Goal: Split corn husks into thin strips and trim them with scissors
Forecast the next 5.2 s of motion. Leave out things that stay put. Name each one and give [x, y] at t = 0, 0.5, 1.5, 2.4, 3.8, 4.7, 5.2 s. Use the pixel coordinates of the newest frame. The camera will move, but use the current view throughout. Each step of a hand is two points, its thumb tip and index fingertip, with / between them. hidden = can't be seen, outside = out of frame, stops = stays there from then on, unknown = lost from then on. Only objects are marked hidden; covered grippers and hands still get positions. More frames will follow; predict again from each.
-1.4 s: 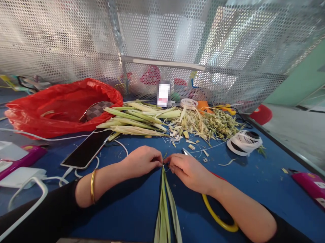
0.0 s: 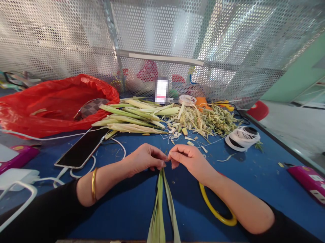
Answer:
thin white string: [167, 161] [165, 162] [167, 157] [166, 163] [162, 156] [168, 155] [169, 155]
left hand: [167, 166]/[168, 164] [166, 165]/[165, 164] [168, 161]/[164, 159] [168, 159]/[165, 158] [159, 156]/[163, 158] [165, 156]/[164, 159] [165, 156]/[163, 160]
right hand: [169, 154]/[169, 161] [169, 159]/[168, 160] [172, 153]/[170, 148] [170, 155]/[174, 160] [171, 161]/[164, 156] [169, 161]/[167, 159] [173, 156]/[172, 157]

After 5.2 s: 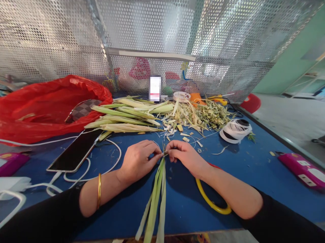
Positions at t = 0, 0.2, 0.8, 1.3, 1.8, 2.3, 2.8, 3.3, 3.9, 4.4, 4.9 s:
bunch of green corn husk strips: [158, 192] [157, 192] [157, 192] [157, 193] [157, 193] [155, 191] [158, 195] [157, 196] [156, 197] stops
left hand: [160, 154]/[159, 158] [159, 153]/[158, 157] [159, 154]/[158, 157] [159, 155]/[159, 157] [157, 149]/[155, 154] [153, 150]/[152, 155] [161, 144]/[159, 149] [163, 147]/[157, 151] [164, 151]/[158, 154] [167, 155]/[163, 161] [164, 162]/[166, 165]
right hand: [168, 153]/[167, 154] [167, 149]/[168, 152] [168, 146]/[171, 156] [165, 152]/[165, 152] [169, 152]/[169, 158] [166, 154]/[171, 163] [164, 151]/[169, 161] [165, 152]/[170, 161] [165, 153]/[169, 161] [165, 149]/[169, 159] [164, 149]/[168, 158]

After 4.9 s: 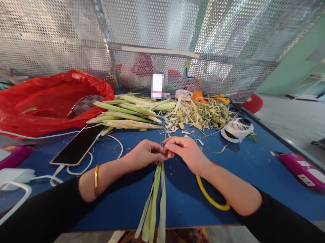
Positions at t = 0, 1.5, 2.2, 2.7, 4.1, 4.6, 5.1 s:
bunch of green corn husk strips: [157, 193] [157, 191] [150, 184] [143, 182] [146, 173] [142, 179] [143, 178]
left hand: [166, 159]/[167, 161] [165, 152]/[164, 151] [161, 150]/[166, 145] [161, 148]/[161, 151] [156, 141]/[154, 147] [162, 141]/[156, 148] [160, 148]/[157, 153]
right hand: [166, 145]/[170, 154] [168, 150]/[167, 151] [168, 152]/[162, 147] [167, 151]/[161, 148] [170, 143]/[175, 149] [166, 149]/[169, 154] [164, 154]/[168, 159]

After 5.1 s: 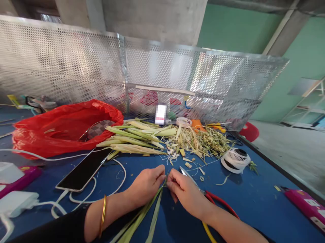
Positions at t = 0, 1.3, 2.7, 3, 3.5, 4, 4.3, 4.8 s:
bunch of green corn husk strips: [146, 209] [150, 191] [144, 153] [145, 154] [147, 157] [152, 161] [152, 161] [137, 159]
scissors with red and yellow handles: [204, 197] [204, 197] [206, 194] [188, 207] [179, 210] [180, 204] [181, 203] [192, 200]
thin white string: [167, 178] [175, 168] hidden hidden hidden hidden hidden [160, 157]
left hand: [164, 175]/[161, 181] [172, 164]/[169, 168] [158, 150]/[153, 159] [157, 151]/[155, 157] [156, 154]/[154, 163] [160, 160]/[158, 168] [160, 160]/[157, 169] [156, 148]/[154, 152]
right hand: [168, 183]/[172, 188] [176, 177]/[171, 182] [208, 212]/[196, 189] [214, 218]/[178, 199] [207, 205]/[169, 205] [196, 193]/[170, 197] [195, 194]/[173, 199] [186, 205]/[185, 186]

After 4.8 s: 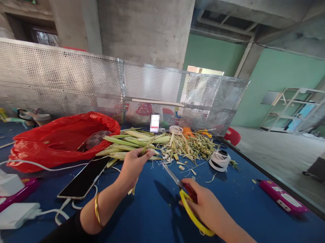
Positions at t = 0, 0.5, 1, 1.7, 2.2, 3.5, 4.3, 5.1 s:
bunch of green corn husk strips: [138, 162] [145, 182] [148, 190] [157, 193] [170, 174] [149, 176] [167, 181] [155, 184]
thin white string: [158, 159] [160, 169] hidden hidden hidden hidden hidden hidden
left hand: [154, 152]/[152, 156] [162, 159]/[157, 165] [158, 159]/[163, 163] [162, 167]/[167, 169] [170, 181]/[174, 172] [157, 161]/[161, 163] [175, 178]/[177, 186] [166, 171]/[169, 173]
right hand: [182, 200]/[179, 185] [165, 168]/[164, 171] [188, 151]/[185, 151] [164, 183]/[156, 185] [174, 161]/[175, 166] [168, 180]/[165, 183] [168, 166]/[172, 174] [167, 177]/[163, 176]

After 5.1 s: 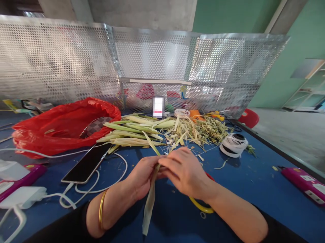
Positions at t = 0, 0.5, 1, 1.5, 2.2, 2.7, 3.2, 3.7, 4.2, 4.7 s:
bunch of green corn husk strips: [155, 172] [158, 177] [153, 169] [151, 166] [161, 167] [154, 164] [161, 170] [168, 163] [170, 161] [162, 160]
left hand: [167, 158]/[170, 160] [170, 160]/[173, 163] [164, 152]/[168, 152] [160, 150]/[166, 152] [168, 160]/[170, 166] [159, 155]/[163, 153] [166, 160]/[170, 162] [168, 156]/[171, 161] [173, 160]/[174, 162] [164, 155]/[165, 155]
right hand: [167, 165]/[163, 164] [163, 177]/[161, 180] [167, 162]/[170, 160] [173, 162]/[178, 171] [169, 167]/[167, 170] [162, 184]/[157, 181] [167, 175]/[160, 176] [171, 156]/[173, 161] [171, 155]/[174, 161] [165, 172]/[160, 172]

